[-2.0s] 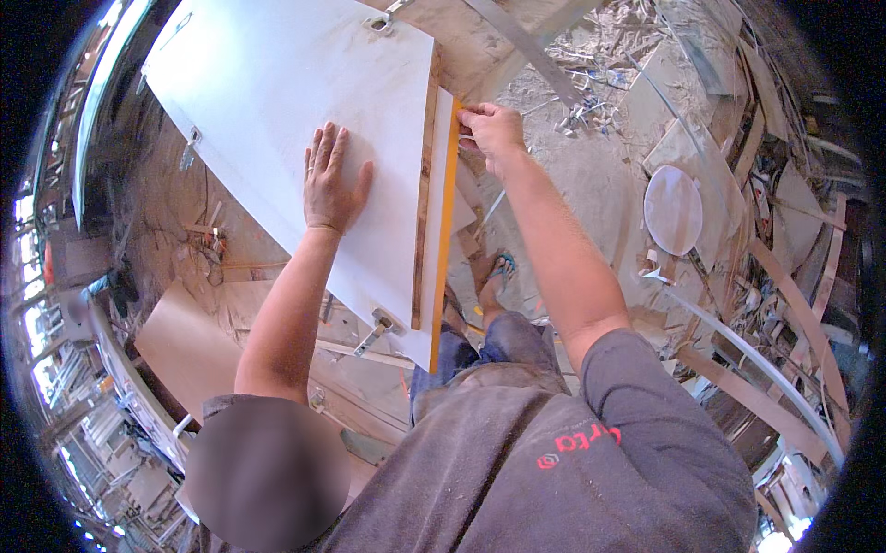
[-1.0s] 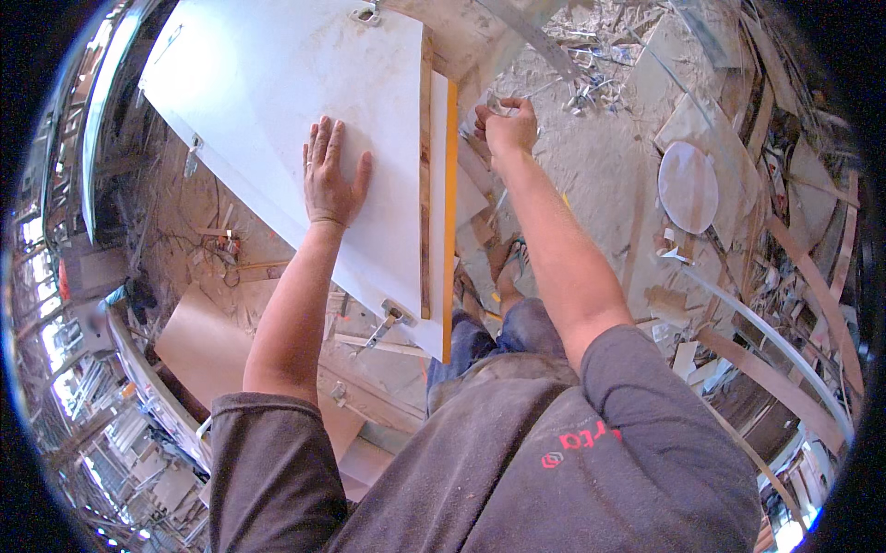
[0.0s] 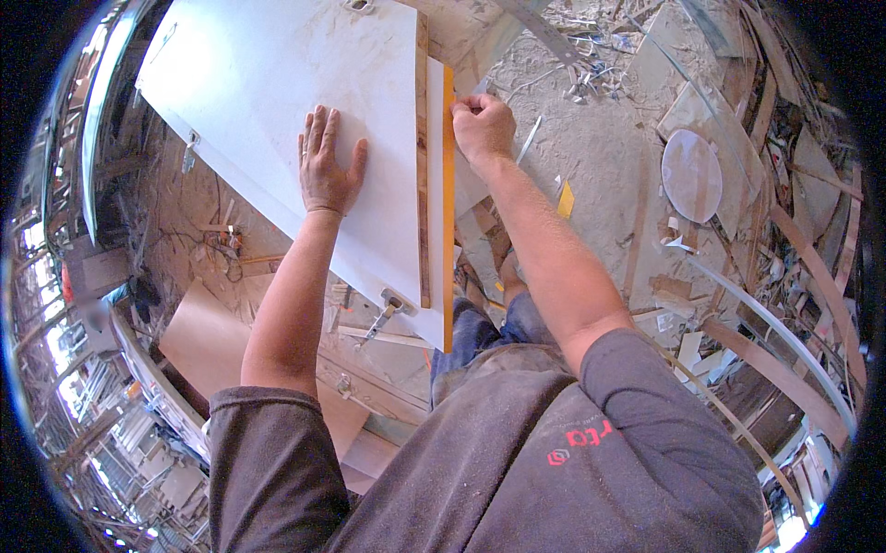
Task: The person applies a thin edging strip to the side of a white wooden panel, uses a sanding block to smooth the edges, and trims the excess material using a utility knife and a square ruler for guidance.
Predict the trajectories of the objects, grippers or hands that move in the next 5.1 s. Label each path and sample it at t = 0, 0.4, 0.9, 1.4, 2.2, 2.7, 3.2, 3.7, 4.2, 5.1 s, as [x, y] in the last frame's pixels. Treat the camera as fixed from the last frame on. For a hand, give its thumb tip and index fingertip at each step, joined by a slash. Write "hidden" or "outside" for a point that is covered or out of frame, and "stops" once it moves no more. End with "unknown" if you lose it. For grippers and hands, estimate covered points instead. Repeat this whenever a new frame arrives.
right hand: [461, 103]/[464, 108] [485, 139]/[490, 134] [455, 134]/[457, 132] [458, 135]/[462, 131] [457, 155]/[454, 157] [463, 153]/[466, 152] [496, 172]/[497, 171] [456, 178]/[456, 173] [465, 175]/[463, 172] [457, 188]/[455, 186]

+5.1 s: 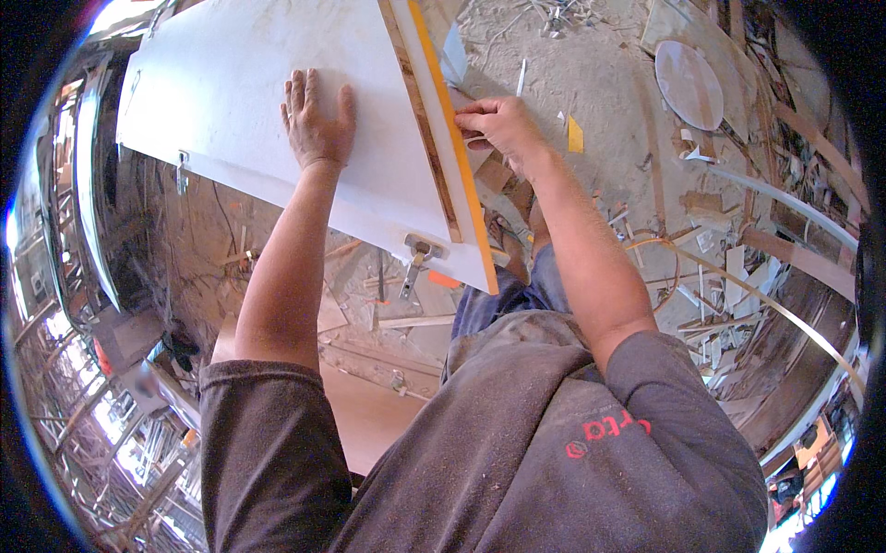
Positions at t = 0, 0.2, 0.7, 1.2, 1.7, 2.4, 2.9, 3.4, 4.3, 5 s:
right hand: [455, 116]/[453, 118] [457, 121]/[457, 118] [459, 117]/[457, 116] [501, 144]/[510, 142] [467, 157]/[466, 155] [503, 157]/[506, 159] [485, 202]/[481, 199] [478, 207]/[480, 204] [520, 207]/[522, 208] [488, 231]/[484, 230]

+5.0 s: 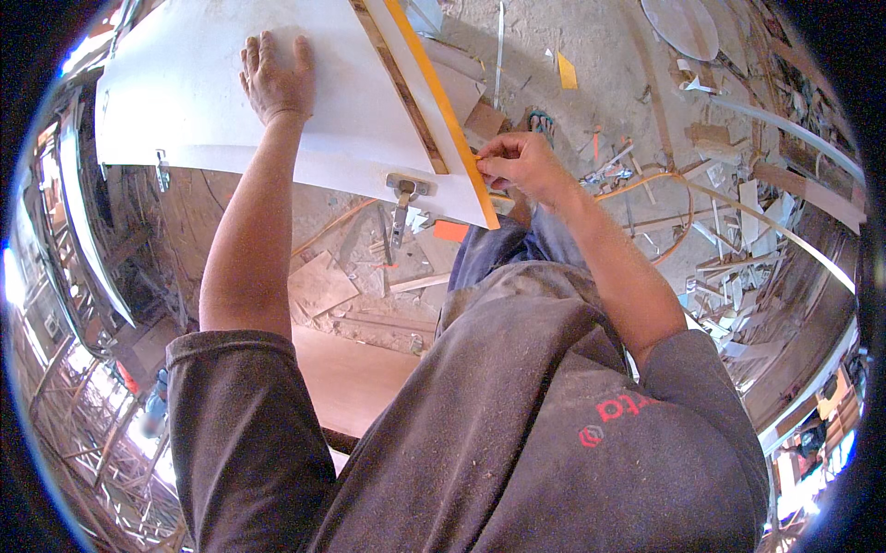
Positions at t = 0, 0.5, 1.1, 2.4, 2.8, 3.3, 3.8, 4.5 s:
right hand: [479, 163]/[475, 163] [476, 165]/[474, 161] [478, 163]/[478, 161] [489, 190]/[484, 187] [488, 190]/[488, 188] [491, 188]/[490, 189] [501, 186]/[507, 187] [498, 216]/[497, 209]

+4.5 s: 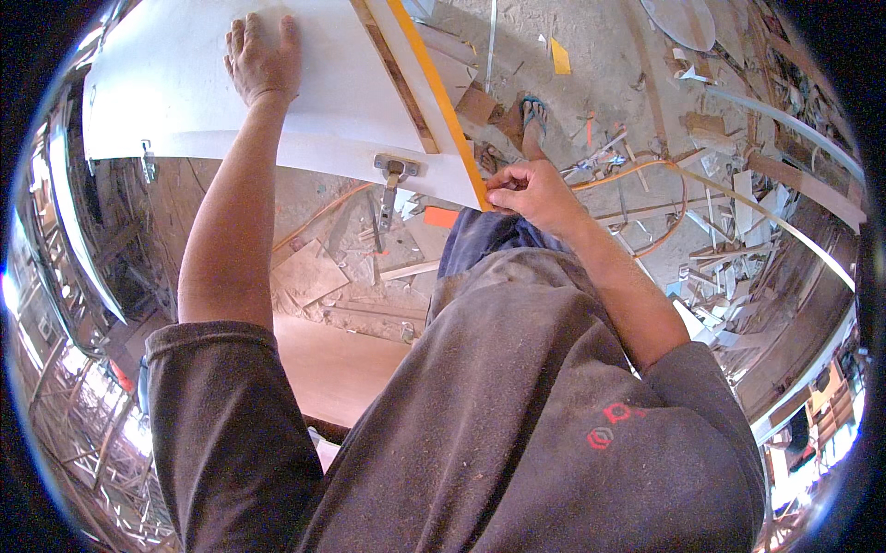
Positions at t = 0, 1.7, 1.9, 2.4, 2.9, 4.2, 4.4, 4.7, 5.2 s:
left hand: [290, 19]/[249, 12] [296, 33]/[255, 24] [299, 34]/[257, 24] [307, 31]/[263, 20] [304, 30]/[259, 21] [467, 322]/[466, 318] [424, 303]/[421, 298] [419, 319]/[424, 317] [337, 299]/[342, 298]
right hand: [491, 198]/[490, 191] [512, 49]/[512, 43] outside outside [599, 50]/[589, 46] [409, 56]/[419, 41] [310, 59]/[319, 44] [185, 164]/[189, 152] [148, 176]/[151, 166]

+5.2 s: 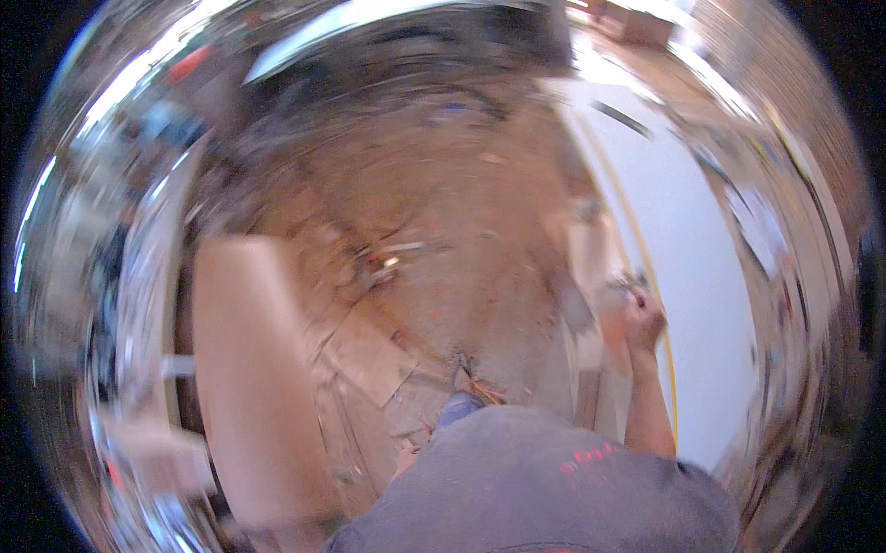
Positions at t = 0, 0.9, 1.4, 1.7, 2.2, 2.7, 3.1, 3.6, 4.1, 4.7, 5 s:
wooden sanding block with reddish-brown sandpaper: hidden [735, 253] [745, 239] [767, 289] [623, 389] [598, 547] outside outside [680, 534] [718, 460] [726, 441]
left hand: [426, 449]/[420, 447] [466, 278]/[458, 275] [462, 258]/[456, 258] [507, 245]/[502, 241] [610, 341]/[619, 343] [592, 504]/[573, 510] [661, 513]/[675, 500] [725, 402]/[738, 367] [723, 407]/[740, 376] stops
right hand: [630, 298]/[632, 298] [735, 268]/[752, 277] [757, 252]/[766, 259] [775, 308]/[781, 319] [630, 402]/[636, 411] [581, 548]/[603, 551] outside outside/[657, 551] [669, 524]/[680, 510] [728, 450]/[729, 438] [734, 439]/[733, 426]

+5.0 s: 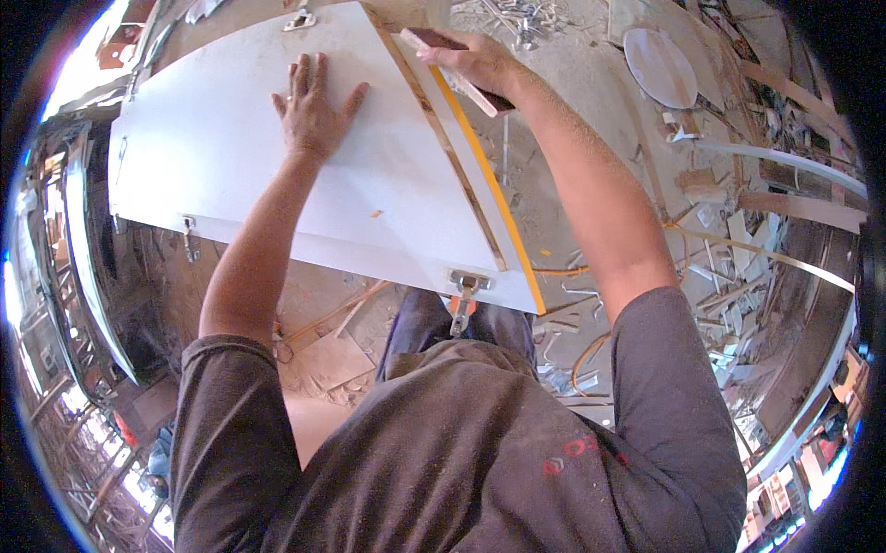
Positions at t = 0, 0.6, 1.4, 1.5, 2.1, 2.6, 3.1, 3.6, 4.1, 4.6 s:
white wooden door panel with hinges and a bare wood end: [305, 145] [305, 145] [305, 145] [305, 145] [305, 145] [305, 145] [305, 145] [305, 145] [312, 135] [333, 126]
wooden sanding block with reddish-brown sandpaper: [457, 71] [579, 376] [660, 253] [667, 239] [696, 169] [636, 90] outside stops
left hand: [364, 88]/[322, 54] [360, 84]/[317, 51] [351, 215]/[323, 208] [342, 241]/[318, 238] [375, 232]/[344, 240] [390, 249]/[368, 251] [424, 252]/[401, 287] [440, 234]/[426, 277] [425, 229]/[427, 274] [461, 235]/[457, 277]
right hand: [427, 72]/[433, 53] [569, 377]/[573, 334] [599, 347]/[618, 330] [607, 327]/[626, 306] [684, 164]/[699, 138] [619, 73]/[617, 74] outside [377, 12]/[379, 11] [350, 28]/[365, 29] [384, 19]/[398, 21]

